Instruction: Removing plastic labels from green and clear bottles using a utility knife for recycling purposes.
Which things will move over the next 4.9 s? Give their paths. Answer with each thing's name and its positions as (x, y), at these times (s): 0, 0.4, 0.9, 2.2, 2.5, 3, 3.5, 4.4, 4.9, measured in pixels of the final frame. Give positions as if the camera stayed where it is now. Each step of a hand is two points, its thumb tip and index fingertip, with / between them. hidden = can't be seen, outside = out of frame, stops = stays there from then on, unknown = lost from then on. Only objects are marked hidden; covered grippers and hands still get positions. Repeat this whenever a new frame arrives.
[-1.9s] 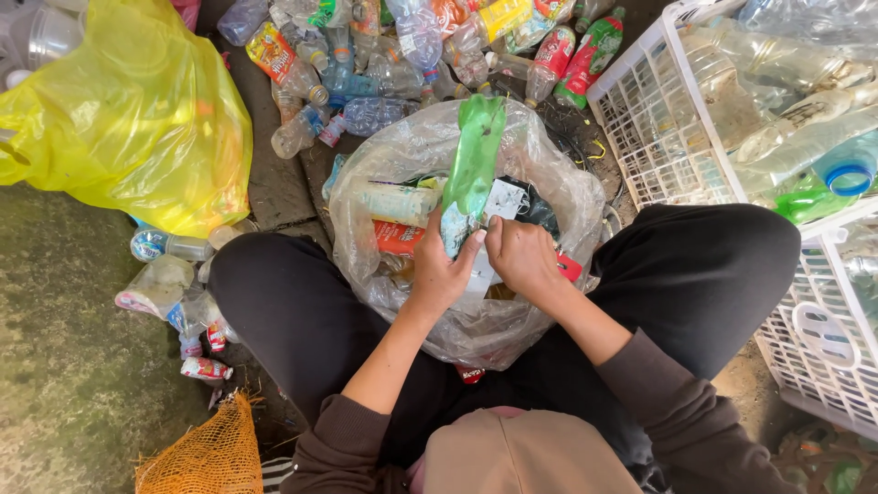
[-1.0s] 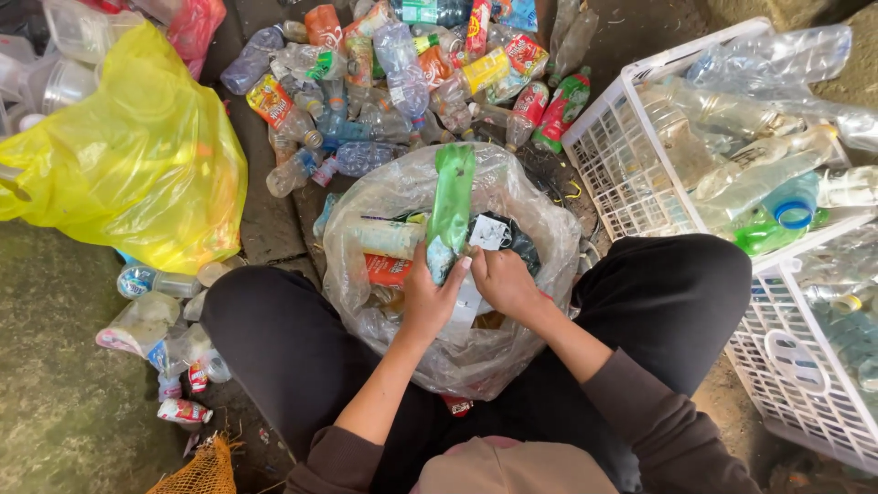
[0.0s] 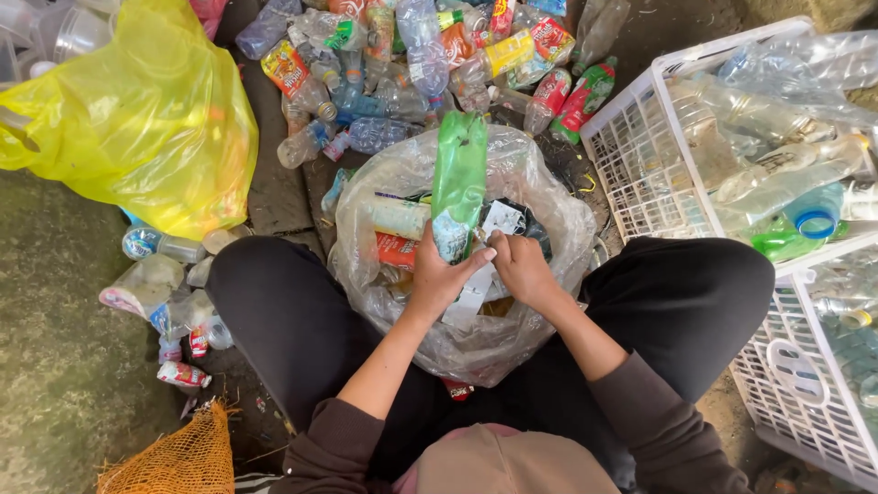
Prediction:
green plastic bottle: (458, 182) (471, 188) (452, 185) (433, 182) (429, 181) (430, 181) (425, 184) (474, 297) (472, 257)
red utility knife: (561, 286) (557, 290) (569, 285) (573, 278) (572, 280) (574, 280) (571, 282) (552, 236) (576, 276)
left hand: (499, 256)/(465, 220) (494, 247)/(465, 223) (483, 239)/(460, 219) (470, 249)/(451, 222) (467, 244)/(445, 221) (470, 247)/(448, 221) (468, 231)/(446, 220) (489, 307)/(504, 263) (479, 260)/(467, 224)
right hand: (494, 232)/(499, 266) (493, 236)/(499, 269) (512, 213)/(516, 241) (494, 234)/(505, 249) (488, 242)/(500, 253) (494, 236)/(506, 249) (489, 238)/(502, 249) (531, 261)/(510, 212) (504, 233)/(511, 233)

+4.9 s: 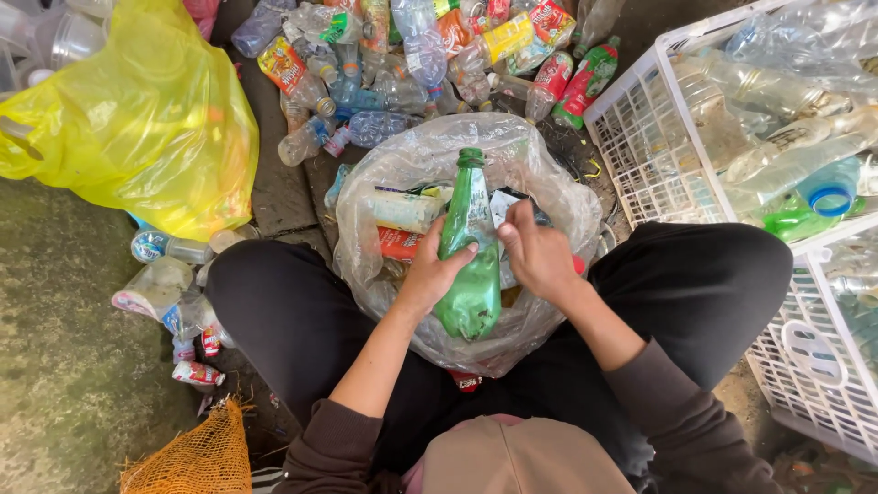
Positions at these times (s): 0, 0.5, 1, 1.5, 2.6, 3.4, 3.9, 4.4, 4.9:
green plastic bottle: (469, 250) (470, 246) (470, 253) (454, 246) (469, 256) (462, 242) (454, 240) stops
red utility knife: (576, 265) (571, 256) (579, 232) (584, 232) (558, 252) (578, 241) (577, 248) (575, 243) (575, 238)
left hand: (476, 252)/(464, 217) (478, 247)/(465, 216) (478, 254)/(471, 231) (487, 263)/(458, 219) (496, 290)/(458, 217) (478, 268)/(455, 207) (473, 266)/(439, 207) (472, 266)/(437, 214) (473, 272)/(439, 221)
right hand: (502, 224)/(510, 224) (500, 231)/(507, 236) (507, 223)/(514, 224) (512, 230)/(516, 234) (493, 244)/(496, 256) (501, 236)/(514, 249) (502, 236)/(509, 246) (499, 228)/(510, 241) (498, 223)/(511, 241)

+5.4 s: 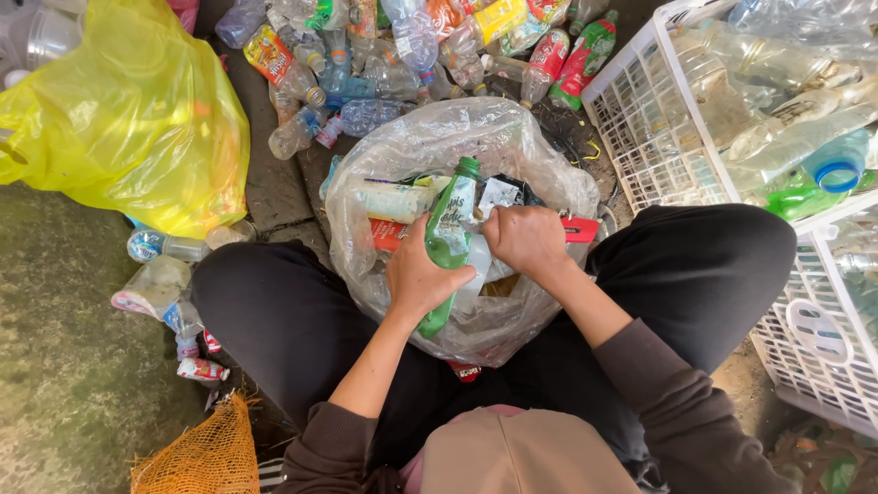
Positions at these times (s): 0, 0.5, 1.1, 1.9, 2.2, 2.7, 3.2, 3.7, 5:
green plastic bottle: (447, 243) (449, 251) (450, 252) (442, 239) (445, 242) (444, 248) (446, 252) (449, 256) (457, 268)
red utility knife: (572, 229) (574, 226) (569, 244) (569, 230) (572, 223) (569, 221) (569, 219) (571, 218) (583, 215)
left hand: (467, 272)/(433, 220) (468, 282)/(440, 228) (467, 273)/(454, 230) (465, 256)/(427, 206) (466, 265)/(428, 211) (467, 274)/(431, 215) (468, 278)/(433, 220) (471, 283)/(436, 224) (482, 290)/(451, 232)
right hand: (494, 214)/(509, 233) (497, 202)/(513, 224) (494, 214)/(509, 237) (491, 219)/(509, 237) (492, 221)/(509, 237) (491, 218)/(508, 235) (494, 215)/(510, 232) (497, 213)/(514, 229) (507, 194)/(521, 212)

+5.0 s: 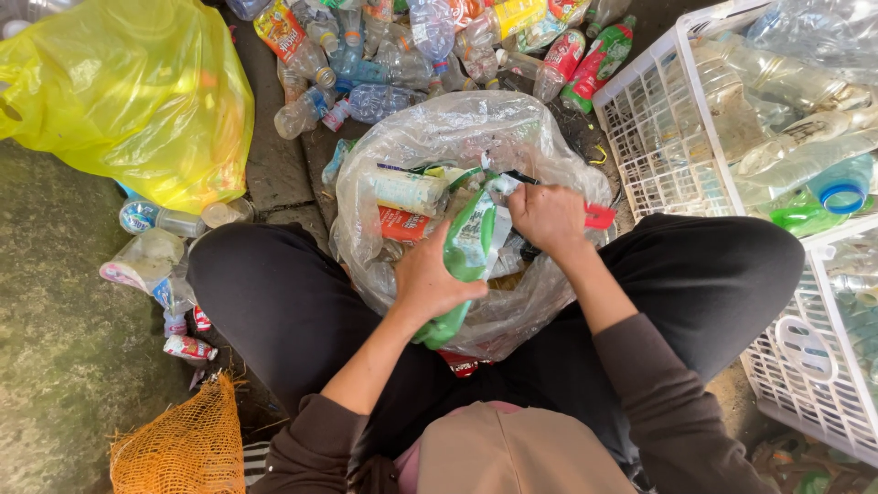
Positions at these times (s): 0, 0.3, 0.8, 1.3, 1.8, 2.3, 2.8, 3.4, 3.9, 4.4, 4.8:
green plastic bottle: (465, 259) (462, 252) (468, 254) (458, 262) (458, 272) (459, 277) (464, 276) (465, 281) stops
red utility knife: (593, 215) (588, 223) (582, 235) (584, 216) (583, 218) (586, 215) (584, 219) (582, 225) (582, 234) (585, 216) (588, 229)
left hand: (490, 283)/(461, 223) (492, 270)/(451, 216) (485, 243)/(456, 217) (489, 264)/(467, 227) (485, 277)/(468, 238) (490, 283)/(470, 250) (493, 262)/(474, 246) (495, 270)/(475, 244) (488, 238)/(477, 255) (488, 253)/(478, 249) (495, 261)/(482, 252)
right hand: (518, 189)/(530, 208) (517, 192)/(517, 221) (506, 212)/(519, 230) (510, 223)/(526, 237) (510, 219)/(520, 232) (514, 205)/(527, 221) (509, 200)/(521, 227) (509, 197)/(523, 216) (513, 199)/(519, 226) (511, 199)/(529, 221) (518, 190)/(524, 215)

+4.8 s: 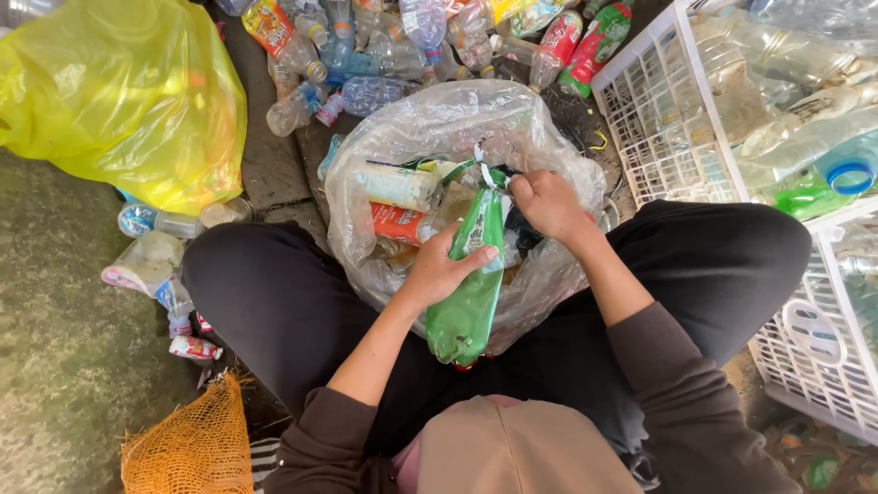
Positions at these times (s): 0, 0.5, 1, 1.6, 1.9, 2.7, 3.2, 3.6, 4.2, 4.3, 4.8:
green plastic bottle: (468, 279) (464, 276) (463, 275) (465, 281) (464, 268) (457, 258) (453, 241) (458, 243) (453, 252) (451, 255) (449, 264)
red utility knife: (589, 217) (589, 201) (589, 203) (589, 205) (597, 232) (593, 219) (541, 204) (527, 209) (576, 241) (576, 237) (575, 223)
left hand: (494, 253)/(482, 244) (493, 254)/(478, 243) (493, 253)/(473, 244) (497, 260)/(483, 253) (495, 247)/(473, 242) (478, 237)/(453, 212) (463, 221)/(442, 192) (471, 226)/(449, 189) (475, 239)/(454, 207) (472, 242)/(457, 217) (486, 253)/(463, 233)
right hand: (517, 180)/(523, 205) (513, 188)/(530, 208) (510, 192)/(528, 210) (516, 184)/(532, 206) (516, 167)/(521, 204) (507, 186)/(484, 164) (524, 206)/(522, 206) (512, 213)/(517, 206) (500, 217)/(501, 229) (497, 220)/(511, 236) (496, 223)/(519, 236)

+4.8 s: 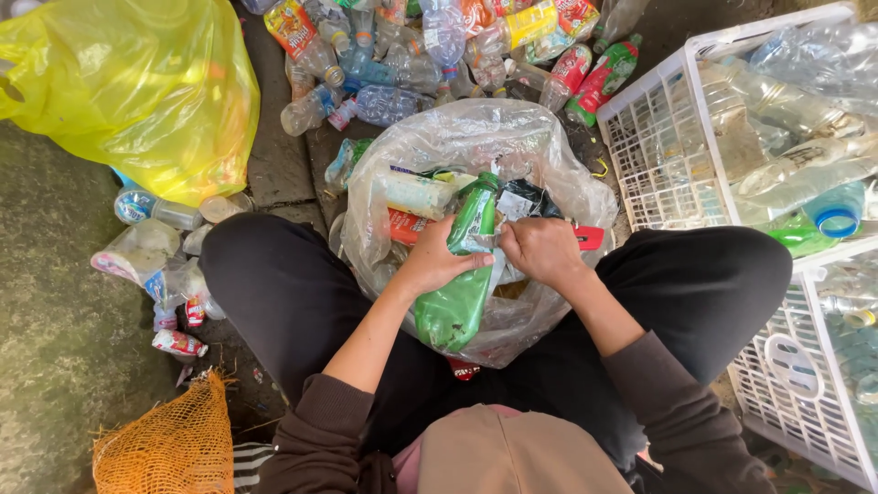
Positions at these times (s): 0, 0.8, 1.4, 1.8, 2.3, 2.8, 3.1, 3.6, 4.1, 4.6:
green plastic bottle: (460, 266) (462, 275) (464, 274) (464, 276) (461, 280) (462, 284) (465, 288) (464, 282) (467, 287) (461, 283)
red utility knife: (582, 237) (582, 235) (574, 245) (577, 244) (577, 241) (576, 240) (584, 238) (574, 254) (582, 234) (585, 256)
left hand: (497, 258)/(474, 237) (499, 263)/(475, 241) (497, 256)/(482, 239) (500, 256)/(482, 239) (491, 262)/(478, 243) (488, 268)/(474, 247) (492, 272)/(479, 248) (493, 270)/(475, 250) (496, 274)/(477, 254) (488, 271)/(470, 257)
right hand: (506, 231)/(526, 246) (506, 239)/(525, 248) (501, 236)/(520, 252) (504, 235)/(519, 250) (503, 232)/(518, 248) (506, 227)/(520, 245) (512, 214)/(529, 233) (499, 230)/(515, 251) (511, 205)/(527, 228) (502, 213)/(506, 232)

